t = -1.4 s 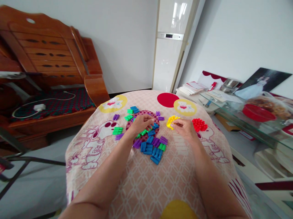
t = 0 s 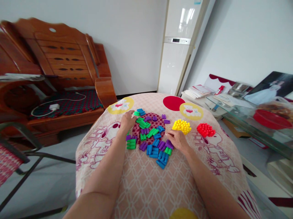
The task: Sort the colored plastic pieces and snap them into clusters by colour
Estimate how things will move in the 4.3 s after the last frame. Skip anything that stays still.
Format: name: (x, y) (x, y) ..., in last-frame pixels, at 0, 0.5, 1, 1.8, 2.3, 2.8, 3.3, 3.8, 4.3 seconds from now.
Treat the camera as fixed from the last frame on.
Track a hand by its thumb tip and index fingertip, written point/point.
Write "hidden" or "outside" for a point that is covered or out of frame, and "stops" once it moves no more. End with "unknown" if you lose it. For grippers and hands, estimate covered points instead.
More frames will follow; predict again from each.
blue plastic piece: (141, 112) (146, 112) (152, 129) (140, 126) (140, 127) (140, 126) (139, 120) (185, 145) (179, 145)
purple plastic piece: (169, 144) (169, 144) (169, 144) (171, 142) (181, 139) (217, 143) (218, 144) (220, 146) (224, 150)
left hand: (136, 116)/(135, 111) (148, 116)/(147, 113) (153, 133)/(155, 128) (141, 128)/(143, 123) (141, 128)/(142, 125) (141, 127)/(142, 124) (141, 123)/(141, 119) (183, 146)/(186, 141) (154, 134)/(156, 132)
right hand: (166, 134)/(168, 139) (166, 134)/(169, 140) (167, 133)/(171, 140) (171, 145)/(170, 141) (182, 142)/(182, 140) (215, 144)/(215, 142) (216, 145)/(216, 145) (209, 144)/(206, 143) (193, 151)/(190, 153)

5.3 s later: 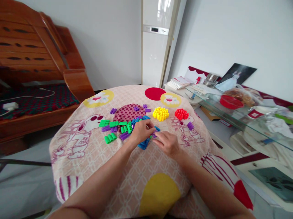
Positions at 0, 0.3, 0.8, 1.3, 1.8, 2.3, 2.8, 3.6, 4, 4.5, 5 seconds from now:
purple plastic piece: (153, 134) (158, 131) (189, 124) (188, 126) (191, 125) (191, 125) (191, 125) hidden hidden hidden hidden
purple plastic piece: (143, 131) (143, 131) (143, 131) (143, 131) (144, 131) (157, 132) (197, 118) (192, 126) hidden hidden hidden
purple plastic piece: (106, 128) (106, 128) (106, 128) (106, 128) (106, 128) (106, 128) (106, 128) hidden hidden hidden (106, 121)
left hand: (155, 129)/(153, 130) (157, 128)/(156, 130) (149, 124)/(150, 124) (127, 116)/(127, 115) (142, 133)/(146, 130) (158, 130)/(156, 129) (156, 127)/(156, 127) (128, 116)/(129, 115) (109, 121)/(110, 122) (108, 127)/(107, 124) (111, 124)/(110, 119)
right hand: (154, 139)/(154, 137) (161, 134)/(161, 136) (190, 124)/(190, 126) (188, 123)/(189, 124) (174, 128)/(173, 129) (160, 135)/(156, 130) (197, 120)/(197, 121) (197, 122)/(198, 128) (187, 123)/(189, 130) (184, 124)/(187, 132) (184, 124)/(187, 132)

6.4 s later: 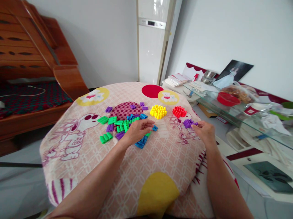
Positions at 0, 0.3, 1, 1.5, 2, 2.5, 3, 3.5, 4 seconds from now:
purple plastic piece: (108, 109) (108, 109) (112, 109) (136, 117) (165, 127) (185, 122) (184, 122) hidden hidden
left hand: (152, 129)/(154, 124) (146, 123)/(147, 120) (116, 109)/(113, 110) (163, 129)/(159, 129) (160, 127)/(160, 128) (153, 126)/(154, 125) (152, 128)/(154, 127) (137, 107)/(137, 103) (145, 113)/(145, 109)
right hand: (191, 124)/(194, 125) (187, 125)/(191, 127) (183, 123)/(182, 126) (160, 133)/(159, 128) (167, 129)/(167, 129) (185, 121)/(185, 122) (184, 122)/(185, 122) (186, 119)/(185, 122) (196, 117)/(194, 119)

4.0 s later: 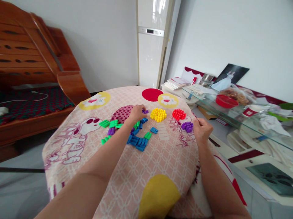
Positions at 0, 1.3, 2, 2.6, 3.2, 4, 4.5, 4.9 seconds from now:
purple plastic piece: (146, 111) (146, 111) (146, 111) (149, 106) (181, 124) (183, 127) hidden hidden
left hand: (146, 116)/(145, 112) (181, 131)/(186, 130) (157, 109)/(160, 106) (150, 109)/(150, 108) (181, 128)/(182, 125) (183, 132)/(182, 124) (140, 118)/(141, 118) (156, 116)/(156, 117)

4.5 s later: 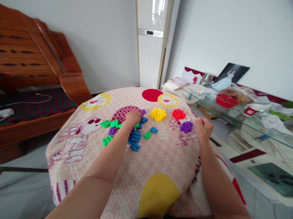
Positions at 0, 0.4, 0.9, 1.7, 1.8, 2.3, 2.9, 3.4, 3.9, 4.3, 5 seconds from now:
purple plastic piece: hidden (153, 120) (169, 126) (192, 128) (192, 128) (192, 130) hidden hidden hidden hidden hidden
purple plastic piece: (143, 112) (143, 112) (143, 112) (143, 112) (143, 112) (156, 118) (173, 125) (186, 124) (189, 129) hidden hidden
left hand: (140, 118)/(141, 118) (155, 116)/(155, 116) (168, 123)/(165, 126) (161, 120)/(160, 119) (160, 120)/(160, 119) (144, 112)/(145, 107) (173, 122)/(171, 122) (175, 127)/(173, 128) (172, 130)/(173, 129) (161, 123)/(162, 120) (149, 121)/(151, 116)
right hand: (199, 119)/(197, 118) (191, 120)/(189, 118) (170, 129)/(168, 124) (195, 129)/(193, 127) (195, 129)/(193, 127) (199, 124)/(197, 122) (193, 123)/(191, 122) (187, 127)/(186, 127) (192, 132)/(190, 130) (194, 130)/(191, 128) (195, 122)/(194, 122)

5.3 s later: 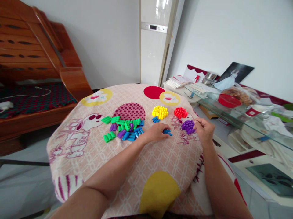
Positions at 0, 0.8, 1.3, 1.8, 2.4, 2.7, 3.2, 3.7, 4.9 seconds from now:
purple plastic piece: (132, 127) (132, 123) (167, 121) (183, 116) (182, 122) (182, 123) hidden hidden hidden
purple plastic piece: (114, 127) (114, 127) (114, 127) (114, 127) (114, 127) (114, 127) (114, 127) (121, 122) (184, 125)
blue plastic piece: (167, 132) (160, 134) stops
left hand: (168, 136)/(170, 133) (131, 125)/(135, 123) (167, 124)/(165, 119) (165, 121)/(164, 118) (157, 113)/(155, 111) (140, 101)/(139, 98) (118, 125)/(116, 125) (121, 125)/(122, 122) (136, 121)/(137, 119)
right hand: (196, 121)/(194, 121) (197, 120)/(195, 120) (171, 126)/(170, 121) (184, 115)/(182, 115) (183, 118)/(182, 123) (181, 118)/(179, 121) (154, 135)/(150, 132) (155, 133)/(151, 130) (186, 129)/(185, 128)

